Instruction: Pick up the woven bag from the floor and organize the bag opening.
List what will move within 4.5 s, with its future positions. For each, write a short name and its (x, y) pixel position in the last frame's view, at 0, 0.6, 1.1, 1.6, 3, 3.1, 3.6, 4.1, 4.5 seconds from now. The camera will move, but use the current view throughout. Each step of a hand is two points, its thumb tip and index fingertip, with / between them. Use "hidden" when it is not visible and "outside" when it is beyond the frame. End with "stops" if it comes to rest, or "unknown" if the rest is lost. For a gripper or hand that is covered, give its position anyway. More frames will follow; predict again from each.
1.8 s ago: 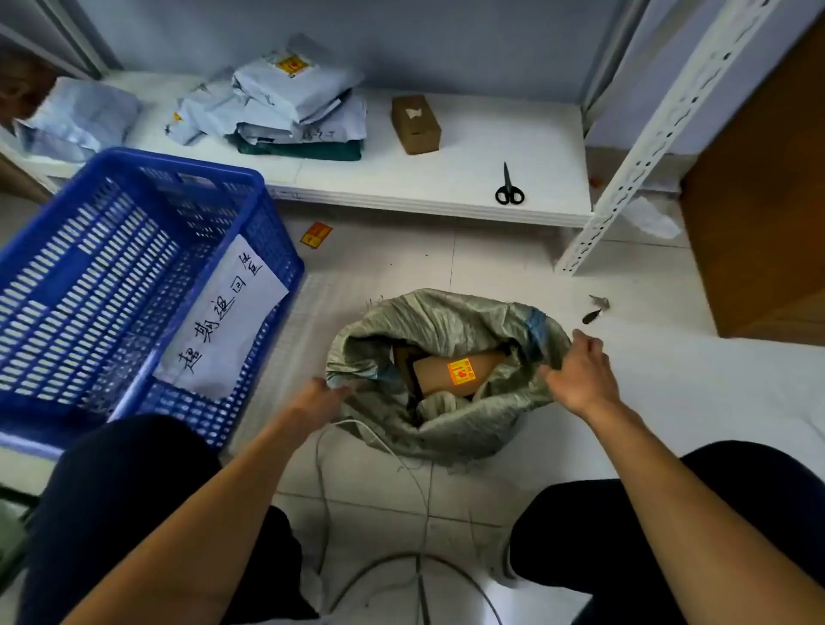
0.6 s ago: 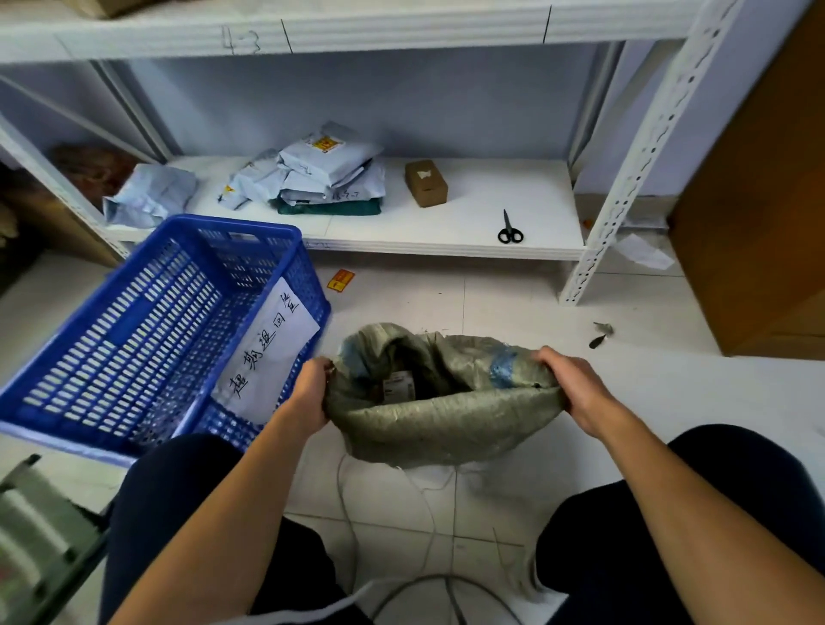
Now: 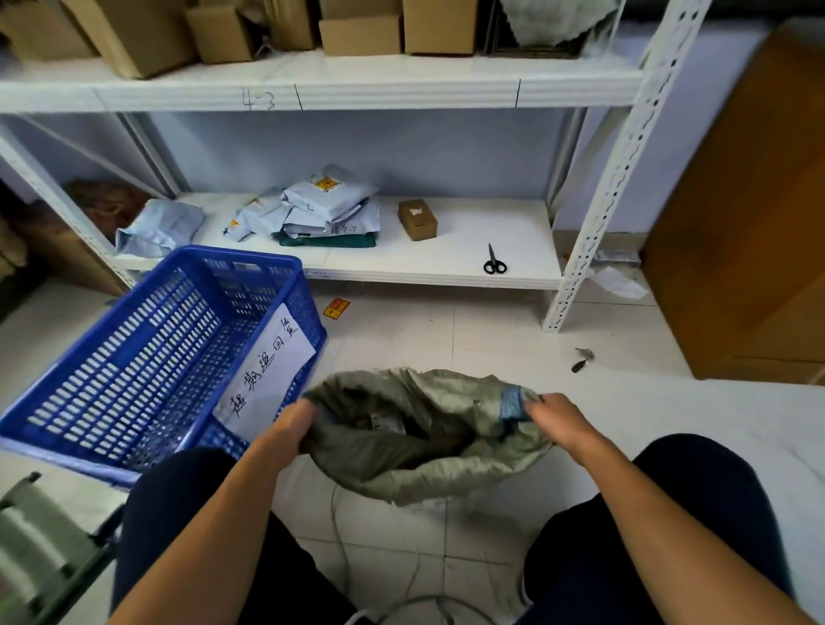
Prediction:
green woven bag: (423, 436) (431, 383) (426, 420) (423, 392) (424, 369) (427, 368) (421, 389) (406, 393) (406, 400)
left hand: (316, 414)/(323, 418) (353, 280)/(354, 291) (322, 333)/(317, 323) (321, 297)/(313, 305) (285, 273)/(274, 279) (291, 259)/(276, 274) (271, 257)/(251, 277) (178, 251)/(167, 252) (285, 265)/(309, 273)
right hand: (527, 409)/(524, 419) (536, 324)/(537, 323) (529, 415)/(526, 418) (525, 363)/(528, 368) (562, 265)/(571, 278) (549, 262)/(554, 273) (575, 328)/(582, 326) (563, 330)/(560, 325) (462, 287)/(449, 267)

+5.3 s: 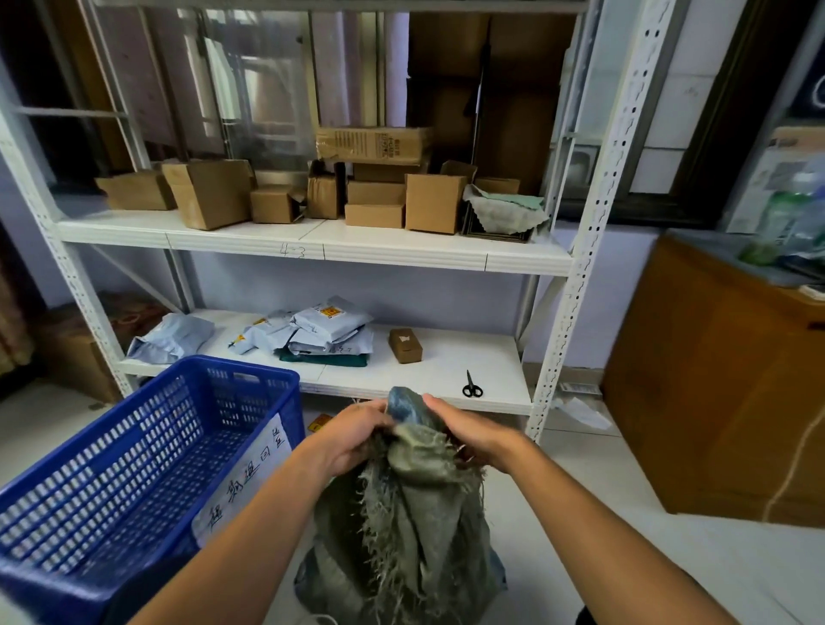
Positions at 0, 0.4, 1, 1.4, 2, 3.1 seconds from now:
green woven bag: (402, 513) (405, 519) (405, 465) (393, 479) (398, 486) (400, 498)
left hand: (396, 432)/(412, 422) (401, 433)/(397, 441) (245, 352)/(258, 358) (215, 368)/(202, 363) (232, 358)/(217, 360) (245, 362)/(244, 376)
right hand: (419, 393)/(414, 425) (452, 430)/(452, 425) (551, 357)/(547, 364) (556, 379)/(561, 385) (575, 355)/(560, 361) (527, 346)/(520, 360)

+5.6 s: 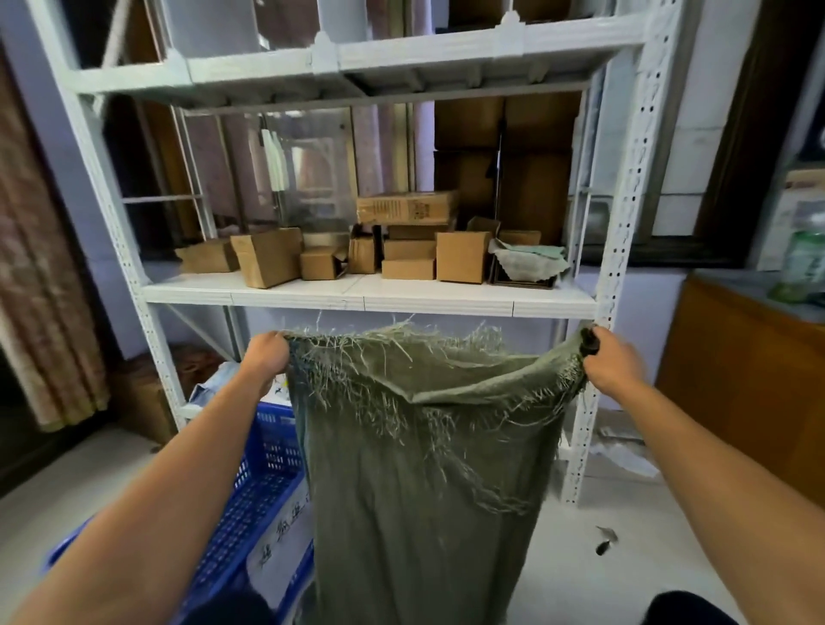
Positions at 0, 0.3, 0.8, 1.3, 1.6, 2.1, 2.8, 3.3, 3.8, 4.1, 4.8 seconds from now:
green woven bag: (419, 474) (419, 474) (426, 485) (422, 495) (425, 494) (423, 491) (431, 500) (428, 500) (431, 504) (427, 507) (427, 509)
left hand: (281, 349)/(291, 353) (285, 372)/(283, 373) (292, 368)/(279, 374) (293, 381)/(290, 385) (305, 377)/(315, 386) (312, 382)/(310, 387) (328, 380)/(345, 388) (343, 390)/(350, 395) (356, 390)/(348, 397) (355, 387)/(368, 390) (370, 394)/(366, 391)
right hand: (595, 358)/(588, 339) (591, 357)/(589, 351) (584, 385)/(592, 378) (554, 386)/(561, 395) (558, 388)/(545, 396) (544, 381)/(543, 386) (534, 397)/(538, 411) (530, 415)/(527, 412) (518, 399)/(525, 397) (511, 398)/(501, 403) (493, 403)/(505, 387)

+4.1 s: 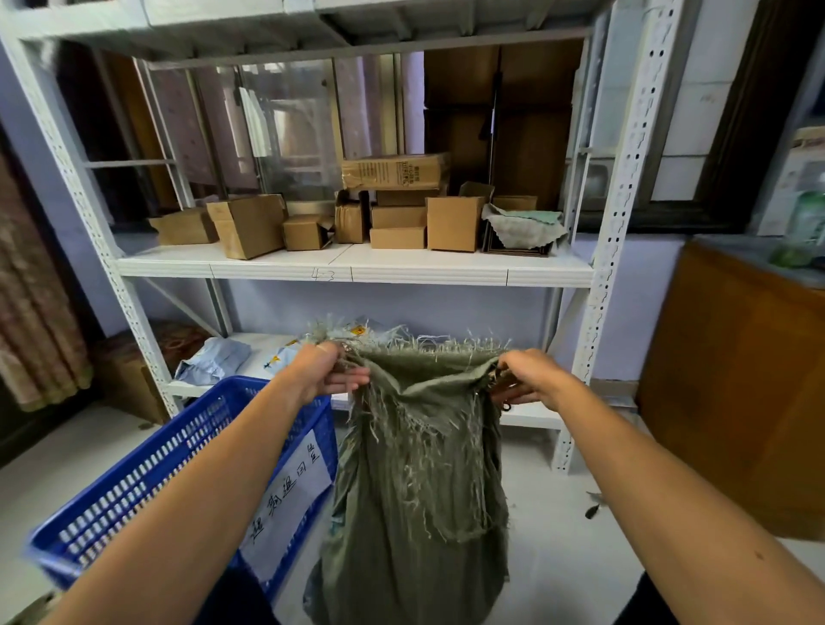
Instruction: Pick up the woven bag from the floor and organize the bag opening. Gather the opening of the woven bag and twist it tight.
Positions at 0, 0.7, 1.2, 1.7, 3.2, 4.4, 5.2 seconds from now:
green woven bag: (416, 482) (416, 484) (417, 498) (418, 500) (419, 522) (423, 536) (424, 540)
left hand: (339, 360)/(353, 363) (355, 367)/(351, 364) (369, 370)/(384, 377) (385, 380)/(389, 386) (399, 390)/(393, 387) (416, 418)/(416, 414) (427, 422)/(417, 408)
right hand: (504, 369)/(493, 374) (485, 374)/(498, 358) (477, 375)/(471, 378) (477, 373)/(481, 392) (437, 398)/(443, 385) (432, 426)/(437, 413) (430, 424)/(439, 416)

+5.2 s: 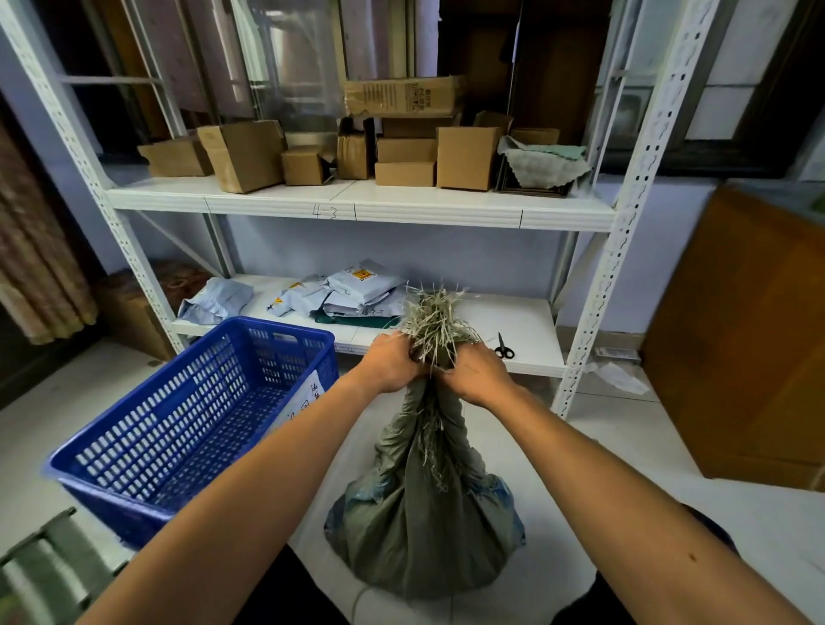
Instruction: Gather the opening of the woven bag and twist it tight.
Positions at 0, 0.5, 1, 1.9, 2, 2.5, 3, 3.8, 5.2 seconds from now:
green woven bag: (424, 474) (424, 476) (426, 477) (431, 472) (436, 474) (447, 484) (443, 490) (431, 487) (444, 508)
left hand: (430, 363)/(421, 349) (425, 360)/(424, 361) (424, 360)/(408, 351) (417, 365)/(430, 370) (423, 393)/(434, 387) (456, 418)/(444, 409) (438, 386)/(437, 404) (441, 348)/(439, 381) (446, 470)/(442, 457)
right hand: (434, 365)/(443, 358) (432, 369)/(438, 362) (437, 383)/(433, 378) (435, 400)/(439, 387) (438, 395)/(442, 390) (432, 387)/(437, 394) (436, 436)/(443, 398) (415, 446)/(413, 434) (412, 437)/(424, 439)

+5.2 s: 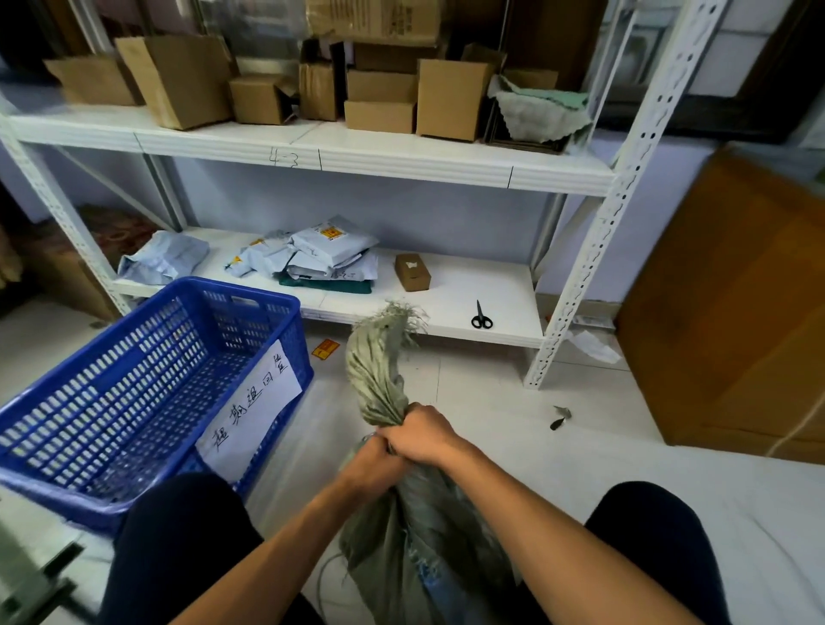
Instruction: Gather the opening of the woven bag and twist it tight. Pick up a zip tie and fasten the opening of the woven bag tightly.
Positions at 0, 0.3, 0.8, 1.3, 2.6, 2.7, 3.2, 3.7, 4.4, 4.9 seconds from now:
green woven bag: (415, 503) (412, 511) (414, 506) (405, 440) (410, 432) (402, 432) (390, 429) (400, 420) (392, 392) (389, 383)
left hand: (418, 462)/(414, 445) (413, 454)/(411, 437) (401, 450)/(427, 390) (388, 386)/(395, 370) (423, 386)/(416, 407) (420, 392)/(408, 406) (401, 394)/(393, 399) (410, 359)/(411, 379) (392, 331)/(393, 356) (386, 338)/(392, 359)
right hand: (381, 427)/(394, 426) (404, 429)/(401, 418) (402, 440)/(406, 416) (404, 398)/(386, 389) (406, 408)/(400, 391) (399, 401)/(398, 387) (392, 412)/(376, 387) (408, 389)/(396, 372) (427, 348)/(425, 356) (435, 316)/(430, 334)

